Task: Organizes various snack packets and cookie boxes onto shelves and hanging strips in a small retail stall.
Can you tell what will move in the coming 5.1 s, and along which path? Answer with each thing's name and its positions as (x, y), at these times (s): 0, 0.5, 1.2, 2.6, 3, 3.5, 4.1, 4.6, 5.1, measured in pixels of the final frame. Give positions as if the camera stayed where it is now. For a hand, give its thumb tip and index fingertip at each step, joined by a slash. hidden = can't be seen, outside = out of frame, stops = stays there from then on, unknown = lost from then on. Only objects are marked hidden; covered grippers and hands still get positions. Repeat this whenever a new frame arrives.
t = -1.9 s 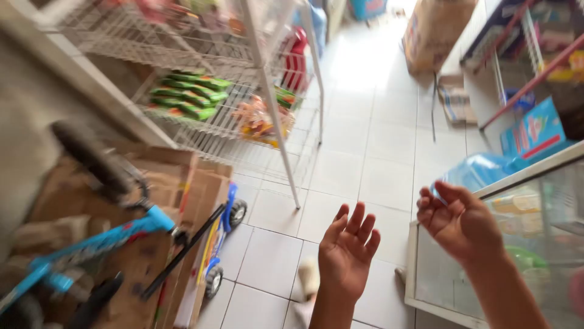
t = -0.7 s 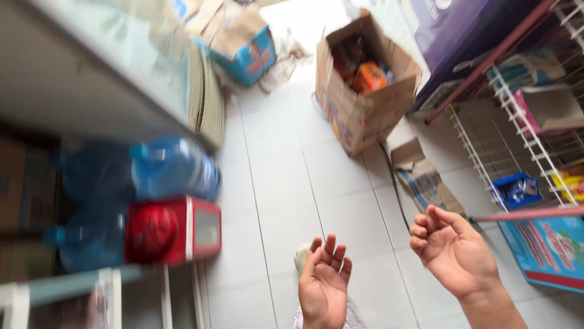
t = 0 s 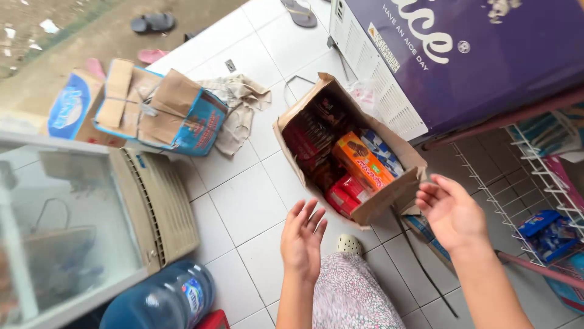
orange Superstar wafer box: (363, 163) (363, 163) (346, 165) hidden hidden hidden hidden hidden hidden
clear multipack bag of blue-white snacks: (383, 154) (383, 154) (383, 154) (429, 147) outside hidden hidden hidden outside
left hand: (300, 213)/(303, 201) (308, 156)/(309, 150) (333, 157)/(337, 149) (402, 130)/(399, 91) (569, 125)/outside unknown
right hand: (443, 180)/(434, 179) (364, 168)/(360, 168) (356, 165)/(361, 161) (475, 179)/(533, 140) outside unknown

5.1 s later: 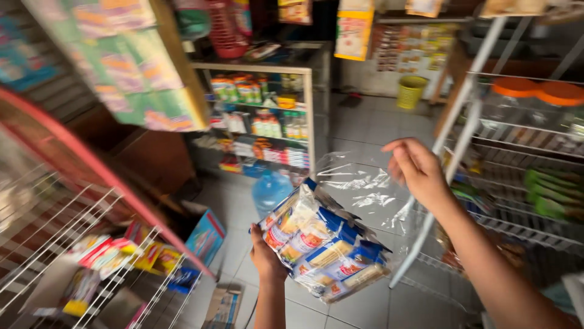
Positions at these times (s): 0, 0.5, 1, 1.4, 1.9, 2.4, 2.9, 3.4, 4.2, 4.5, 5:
clear multipack bag of blue-white snacks: (324, 242) (353, 275) (397, 303) (457, 292) (473, 288) (463, 266) (461, 265) (434, 284) (444, 276) (443, 277) (455, 268)
blue-white snack packet: hidden hidden hidden hidden (487, 275) (478, 262) (489, 254) (516, 262) (526, 236) stops
left hand: (252, 227)/(268, 221) (304, 228)/(322, 232) (363, 245)/(366, 260) (423, 244)/(435, 257) (444, 250)/(446, 265) (447, 240)/(445, 251) (443, 240)/(448, 251) (431, 241)/(426, 250) (425, 235)/(433, 244) (429, 236)/(437, 245) (432, 238)/(440, 248)
right hand: (390, 157)/(385, 156) (371, 274)/(371, 235) (453, 292)/(439, 284) (500, 300)/(491, 294) (510, 298)/(508, 298) (488, 275)/(504, 274) (501, 281)/(515, 284) (515, 282)/(533, 285) (528, 260)/(547, 263) (490, 288)/(489, 280) (483, 273)/(489, 268)

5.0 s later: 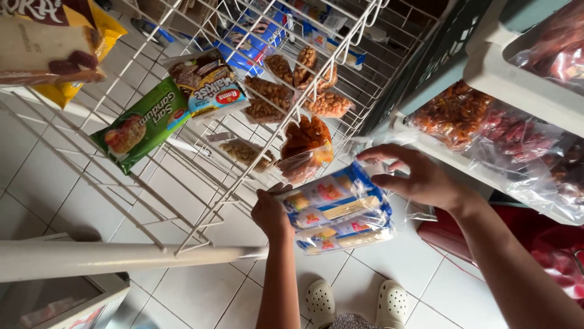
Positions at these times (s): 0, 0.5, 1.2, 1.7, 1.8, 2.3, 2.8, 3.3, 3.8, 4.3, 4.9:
clear multipack bag of blue-white snacks: (338, 210) (323, 201) (329, 195) (330, 192) (330, 195) (333, 195) (329, 170) (338, 179) (333, 182) (327, 182) (341, 192)
blue-white snack packet: (328, 187) (366, 153) (301, 35) (301, 35) (301, 35) (301, 35) (301, 35) hidden hidden hidden hidden
blue-white snack packet: hidden hidden hidden (324, 165) (328, 163) (331, 172) (377, 82) (321, 47) stops
bunch of brown nut snack bags: (296, 87) (296, 87) (296, 87) (296, 87) (296, 87) (296, 87) (296, 87) (296, 87) (284, 89) (267, 75) (280, 86)
left hand: (262, 191)/(281, 184) (247, 196)/(267, 186) (253, 197)/(270, 186) (251, 194)/(268, 183) (254, 192)/(270, 181) (256, 184)/(272, 174) (253, 197)/(267, 187) (258, 194)/(275, 189) (260, 220)/(268, 201) (255, 215)/(263, 198) (262, 227)/(276, 224)
right hand: (372, 184)/(360, 158) (393, 169)/(390, 156) (379, 125)/(373, 128) (365, 186)/(359, 129) (363, 191)/(357, 134) (350, 188)/(343, 152) (401, 96)/(417, 64) (368, 100)/(365, 102) (319, 92)/(320, 87) (313, 79)/(315, 72) (335, 96)/(333, 79)

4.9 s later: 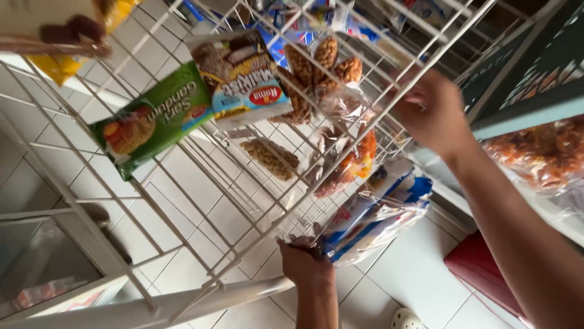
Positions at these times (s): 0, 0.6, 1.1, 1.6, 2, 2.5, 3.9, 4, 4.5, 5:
clear multipack bag of blue-white snacks: (374, 215) (392, 246) (357, 192) (377, 195) (379, 212) (384, 226) (377, 257) (422, 244) stops
blue-white snack packet: hidden (380, 220) (469, 98) (384, 50) stops
pair of blue-white snack packets: hidden hidden hidden (371, 190) (369, 201) (373, 218) (430, 137) (447, 65) (431, 80) (431, 80)
bunch of orange-red snack bags: (347, 162) (347, 162) (347, 162) (347, 162) (347, 162) (347, 162) (347, 162) (347, 162) (339, 166) (331, 170)
left hand: (278, 241)/(294, 241) (273, 221)/(288, 224) (261, 231)/(277, 224) (276, 225)/(288, 223) (282, 213)/(291, 203) (309, 174)/(322, 157) (328, 243)/(323, 234) (341, 254)/(336, 242) (340, 221)/(325, 197) (277, 146)/(249, 152)
right hand: (390, 103)/(391, 82) (434, 277)/(401, 203) (486, 147)/(522, 80) (434, 143)/(414, 147) (412, 217)/(398, 163) (381, 260)/(385, 192) (428, 185)/(455, 157) (415, 104)/(483, 65) (350, 173)/(355, 138) (350, 166)/(352, 152)

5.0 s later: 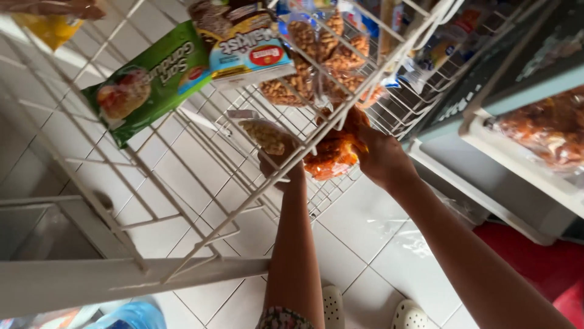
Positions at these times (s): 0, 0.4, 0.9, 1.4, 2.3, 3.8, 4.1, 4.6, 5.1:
bunch of orange-red snack bags: (334, 151) (308, 172) (308, 174) (308, 174) (308, 174) hidden hidden hidden hidden
small clear peanut packet: (265, 135) (218, 128) (221, 132) (223, 146) (223, 146) hidden hidden hidden hidden
bunch of brown nut snack bags: (321, 62) (321, 62) (321, 62) (258, 100) hidden hidden hidden hidden hidden
left hand: (278, 127)/(250, 133) (267, 132)/(242, 133) (250, 169)/(229, 162) (280, 136)/(261, 121) outside outside outside outside outside
right hand: (353, 148)/(356, 134) (323, 171)/(319, 155) (309, 98)/(308, 83) (310, 100)/(310, 85) unknown

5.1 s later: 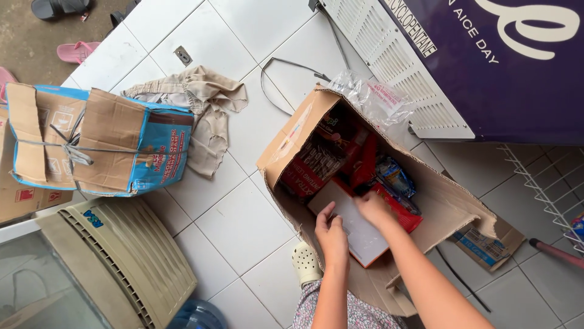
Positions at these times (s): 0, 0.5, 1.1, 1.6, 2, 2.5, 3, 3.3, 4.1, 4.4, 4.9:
orange Superstar wafer box: (354, 222) (353, 221) (338, 286) hidden hidden hidden hidden hidden hidden hidden hidden
clear bag of dark blue snacks: (396, 181) (396, 181) (496, 264) hidden hidden hidden hidden hidden hidden hidden hidden
left hand: (338, 217)/(334, 203) (334, 211)/(333, 198) outside/(549, 293) unknown
right hand: (355, 200)/(365, 198) (373, 186)/(379, 183) (478, 275)/(507, 220) unknown

